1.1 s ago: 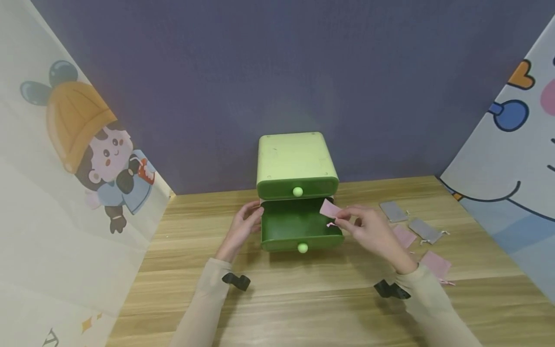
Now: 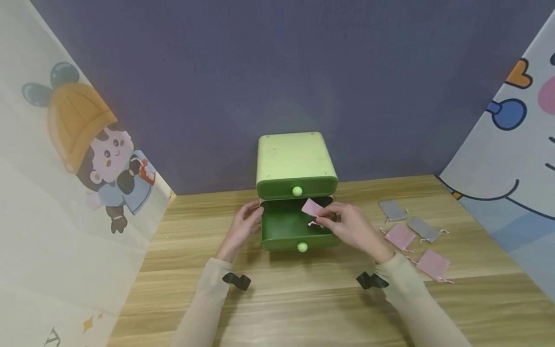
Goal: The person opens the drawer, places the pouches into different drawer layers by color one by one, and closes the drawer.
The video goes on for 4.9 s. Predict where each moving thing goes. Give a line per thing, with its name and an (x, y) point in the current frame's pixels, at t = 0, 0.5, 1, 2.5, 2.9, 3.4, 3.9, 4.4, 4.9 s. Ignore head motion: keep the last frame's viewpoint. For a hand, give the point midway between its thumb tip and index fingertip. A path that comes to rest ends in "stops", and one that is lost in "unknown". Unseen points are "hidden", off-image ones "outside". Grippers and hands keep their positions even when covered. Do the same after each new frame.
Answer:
pink drawstring pouch: (313, 209) (311, 209) (307, 223) stops
right hand: (319, 221) (315, 222) (315, 224) (343, 213) (352, 218) (367, 223) (385, 230) (394, 237) (398, 241)

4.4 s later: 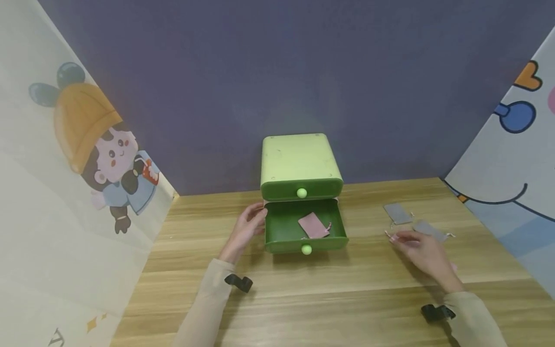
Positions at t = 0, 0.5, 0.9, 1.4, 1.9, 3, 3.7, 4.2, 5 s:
pink drawstring pouch: (405, 240) (403, 239) (404, 239) (404, 238) (403, 236) (391, 230) (379, 224) (369, 218) (349, 215)
right hand: (399, 240) (403, 244) (402, 245) (403, 245) (405, 244) (393, 234) (386, 231) (377, 226) (357, 226)

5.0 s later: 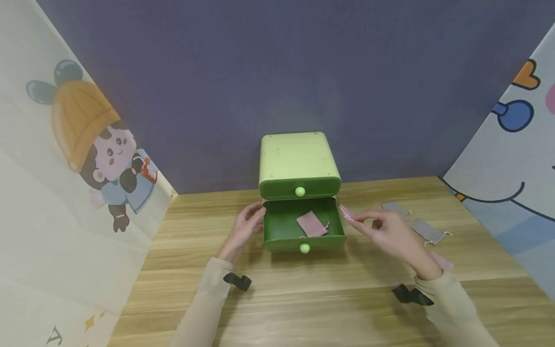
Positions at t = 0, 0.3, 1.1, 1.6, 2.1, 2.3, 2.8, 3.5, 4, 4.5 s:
pink drawstring pouch: (347, 214) (336, 212) (317, 211) (311, 214) (308, 221) stops
right hand: (355, 224) (345, 222) (324, 221) (317, 221) (317, 223) (318, 222) (323, 221) (341, 219) (353, 223) (362, 228)

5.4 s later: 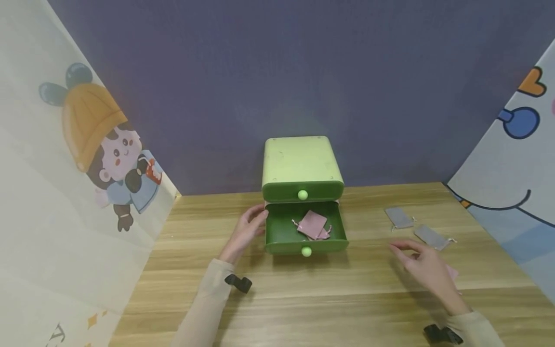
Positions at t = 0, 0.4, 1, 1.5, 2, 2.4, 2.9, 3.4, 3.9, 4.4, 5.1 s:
pink drawstring pouch: (451, 274) (451, 274) (451, 274) (433, 273) (434, 276) (432, 274) (430, 273) (427, 270) (416, 266) (406, 260) (385, 245)
right hand: (395, 247) (409, 254) (435, 259) (438, 267) (436, 270) (436, 270) (434, 266) (430, 262) (420, 258) (407, 254) (386, 239)

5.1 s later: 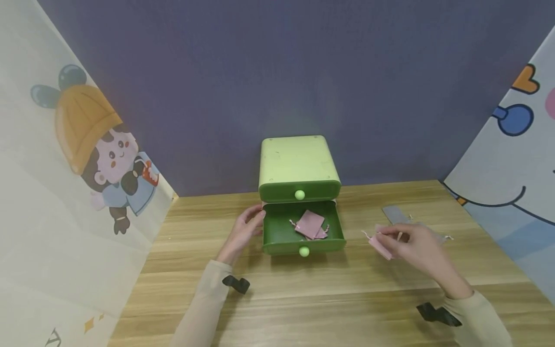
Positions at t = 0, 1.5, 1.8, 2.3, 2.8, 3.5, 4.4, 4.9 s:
pink drawstring pouch: (382, 244) (339, 221) (333, 220) (319, 223) (312, 225) stops
right hand: (383, 237) (339, 217) (334, 214) (323, 214) (318, 216) (321, 215) (320, 235) (313, 253)

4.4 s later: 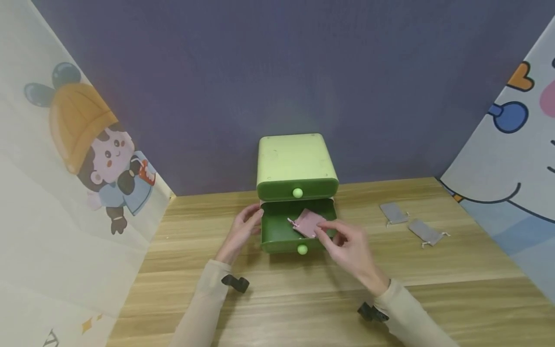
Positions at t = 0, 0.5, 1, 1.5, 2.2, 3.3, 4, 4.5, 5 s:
green drawer with round knob: (301, 230) (301, 230) (301, 231) (302, 230) (301, 227) (300, 221) (298, 217) stops
right hand: (319, 233) (311, 251) (306, 257) (306, 256) (305, 251) (303, 240) (302, 230) (301, 225) (301, 220)

